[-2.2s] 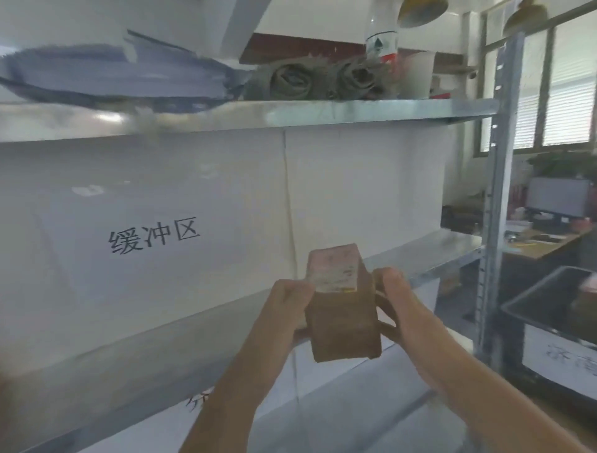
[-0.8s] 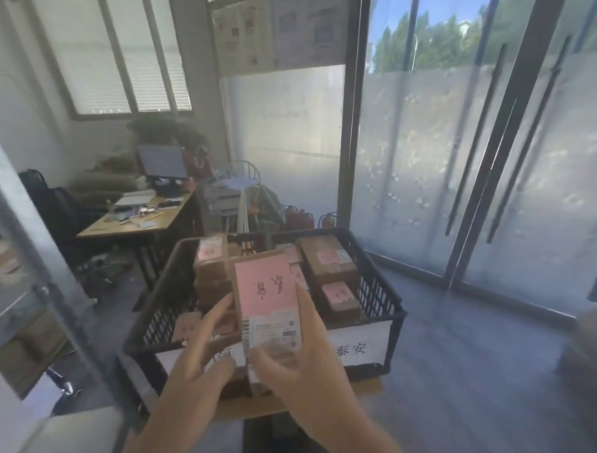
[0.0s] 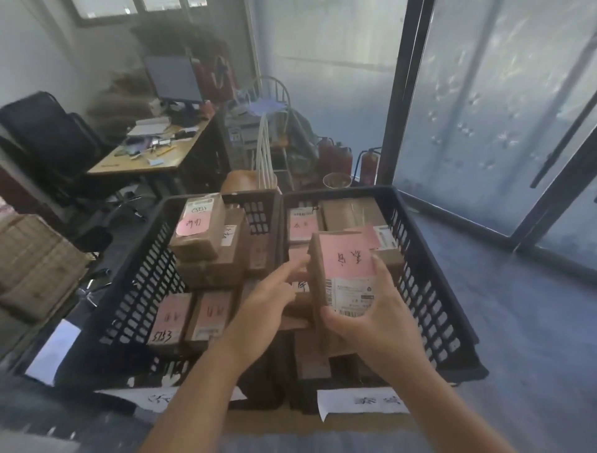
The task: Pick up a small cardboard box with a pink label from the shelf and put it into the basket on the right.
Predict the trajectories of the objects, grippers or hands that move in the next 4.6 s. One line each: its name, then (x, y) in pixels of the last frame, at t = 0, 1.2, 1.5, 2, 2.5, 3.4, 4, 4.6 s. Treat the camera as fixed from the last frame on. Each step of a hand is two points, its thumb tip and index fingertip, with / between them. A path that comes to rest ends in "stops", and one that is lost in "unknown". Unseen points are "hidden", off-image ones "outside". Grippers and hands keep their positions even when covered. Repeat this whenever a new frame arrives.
long cardboard box with pink label: (345, 285) (307, 319) (308, 319) (310, 321) (309, 322) (309, 330) stops
left hand: (295, 287)/(316, 254) (292, 263)/(292, 235) (302, 278)/(306, 258) (333, 285)/(325, 278) (332, 276)/(328, 260) (296, 259)/(296, 246) (104, 405)/outside unknown
right hand: (322, 310)/(372, 248) (287, 354)/(340, 302) (286, 357)/(339, 305) (289, 355)/(343, 308) (290, 358)/(344, 307) (305, 347)/(340, 303) (161, 429)/(114, 247) unknown

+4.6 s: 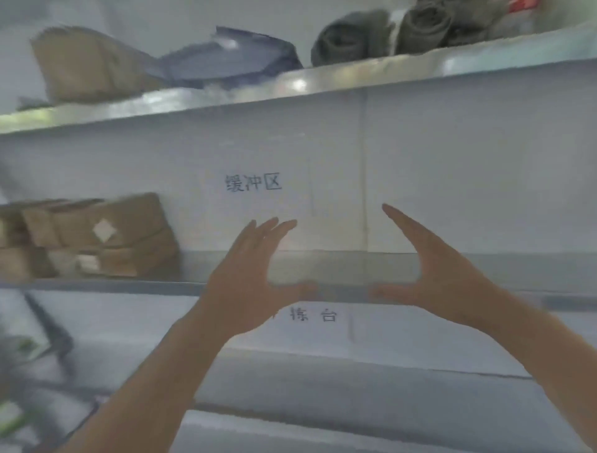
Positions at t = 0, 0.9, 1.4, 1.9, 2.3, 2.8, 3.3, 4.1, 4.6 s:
cardboard box with pink label and diamond-shaped white sticker: (126, 219) (126, 219) (123, 212) (162, 195) (239, 200) (361, 213) (585, 301) hidden hidden
left hand: (316, 283)/(295, 216) (103, 215)/(97, 195) (105, 190)/(119, 181) (138, 203)/(145, 170) (207, 190)/(214, 176) (330, 242)/(333, 212) (565, 327)/(554, 222) unknown
right hand: (371, 292)/(383, 201) (106, 218)/(133, 183) (120, 181)/(135, 209) (162, 170)/(176, 186) (250, 198)/(251, 185) (383, 229)/(383, 216) outside unknown

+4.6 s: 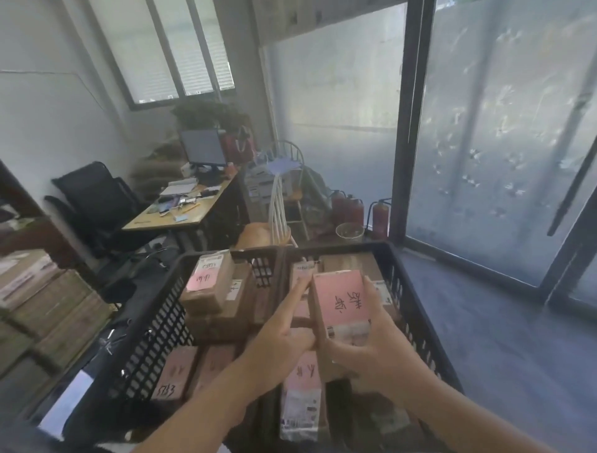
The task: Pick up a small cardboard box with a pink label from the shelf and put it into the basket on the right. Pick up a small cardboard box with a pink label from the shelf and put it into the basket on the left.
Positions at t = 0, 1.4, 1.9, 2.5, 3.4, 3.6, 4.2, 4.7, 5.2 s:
cardboard box with pink label and diamond-shaped white sticker: (342, 316) (297, 259) stops
left hand: (314, 330)/(315, 268) (263, 236)/(258, 197) (248, 264)/(195, 187) unknown
right hand: (316, 344)/(357, 269) (280, 242)/(294, 194) (259, 258)/(242, 171) unknown

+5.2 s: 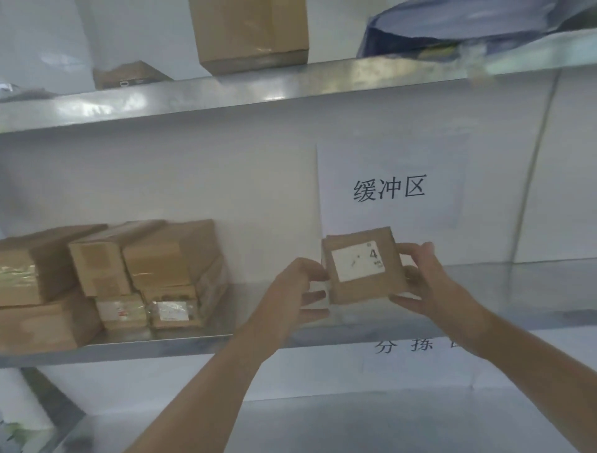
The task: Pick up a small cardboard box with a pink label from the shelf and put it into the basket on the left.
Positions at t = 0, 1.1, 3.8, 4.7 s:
small cardboard box with pink label and number 4 sticker: (364, 266) outside outside outside
left hand: (320, 280)/(327, 276) outside outside outside
right hand: (427, 245)/(382, 258) outside outside outside

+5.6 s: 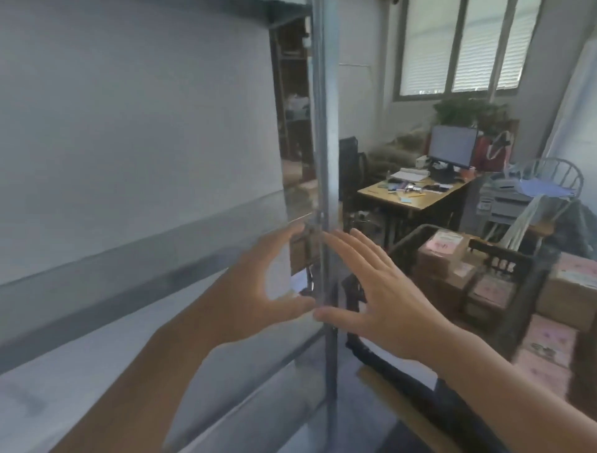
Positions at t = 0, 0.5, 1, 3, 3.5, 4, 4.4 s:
left hand: (321, 299)/(305, 220) outside unknown
right hand: (312, 313)/(322, 228) outside unknown

